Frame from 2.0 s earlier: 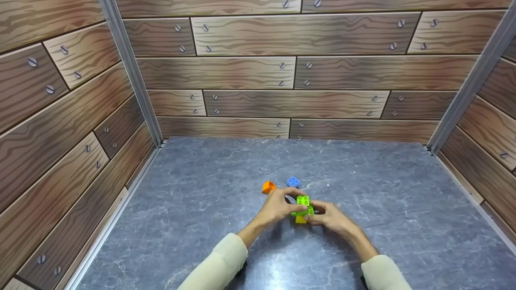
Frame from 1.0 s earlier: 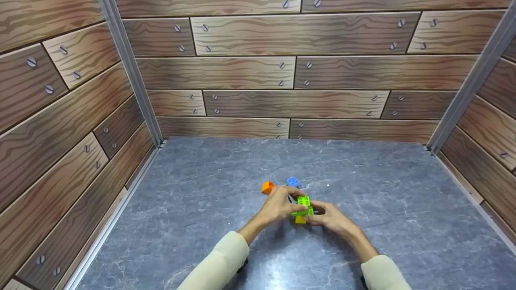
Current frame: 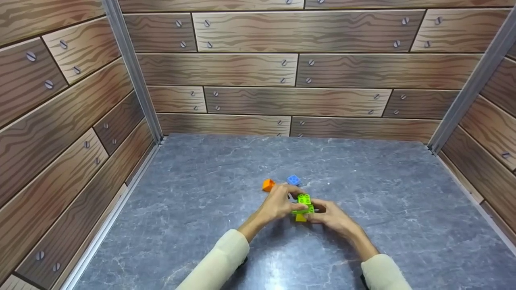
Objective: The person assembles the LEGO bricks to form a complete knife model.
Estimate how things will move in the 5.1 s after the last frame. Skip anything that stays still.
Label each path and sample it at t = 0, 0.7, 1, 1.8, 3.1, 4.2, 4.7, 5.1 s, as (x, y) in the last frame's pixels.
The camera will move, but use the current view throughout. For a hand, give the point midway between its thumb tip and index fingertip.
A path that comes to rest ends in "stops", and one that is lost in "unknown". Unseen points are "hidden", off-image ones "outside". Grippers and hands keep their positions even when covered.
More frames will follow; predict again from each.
left hand: (313, 203) (313, 204) (313, 204) (312, 206) (293, 187) (305, 183) stops

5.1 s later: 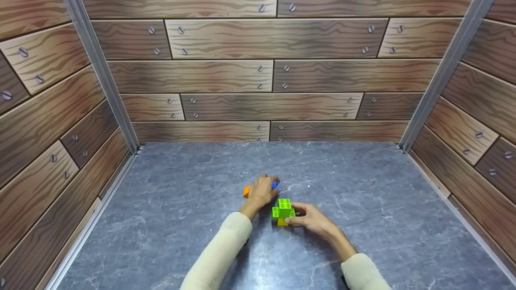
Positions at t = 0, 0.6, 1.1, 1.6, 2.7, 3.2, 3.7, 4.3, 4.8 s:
light blue square brick: (275, 184) (276, 183) (275, 184) (275, 188) (278, 190) (279, 194) (282, 197) stops
left hand: (286, 189) (288, 186) (287, 186) (284, 190) (287, 191) (288, 195) (291, 198) (293, 200) (294, 201)

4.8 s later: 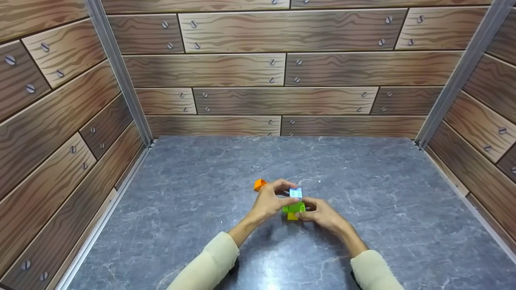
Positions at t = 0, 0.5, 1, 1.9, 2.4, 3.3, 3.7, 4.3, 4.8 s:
left hand: (305, 196) (305, 196) (305, 197) (304, 200) (304, 201) (302, 198) (284, 181) (272, 176) (269, 177)

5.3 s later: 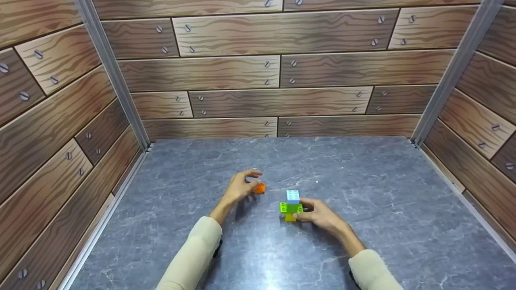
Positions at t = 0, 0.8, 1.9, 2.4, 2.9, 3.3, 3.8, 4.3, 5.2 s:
orange curved brick: (259, 188) (260, 187) (267, 187) (269, 186) (270, 183) (266, 179) (269, 181) (275, 180) (279, 182)
left hand: (269, 180) (268, 191) (275, 189) (277, 191) (280, 182) (279, 181) (281, 184) (286, 183) (289, 186)

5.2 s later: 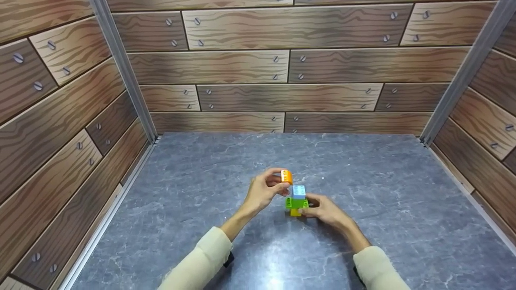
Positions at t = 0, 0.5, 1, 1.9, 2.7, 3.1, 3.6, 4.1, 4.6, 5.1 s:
orange curved brick: (286, 176) (295, 180) (299, 182) stops
left hand: (295, 181) (303, 184) (307, 185) (307, 187) (307, 189) (307, 188) (307, 189) (306, 189) (304, 187) (300, 203)
right hand: (304, 206) (304, 206) (304, 206) (303, 205) (304, 205) (304, 205) (304, 205) (303, 205) (308, 200) (309, 196)

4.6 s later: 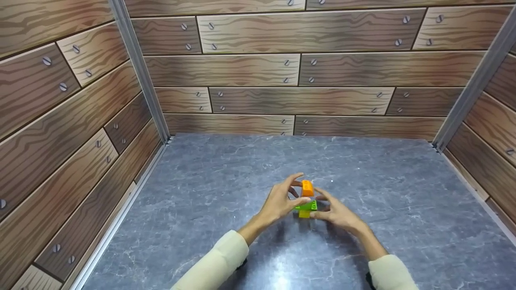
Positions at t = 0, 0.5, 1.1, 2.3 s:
left hand: (313, 189) (308, 205) stops

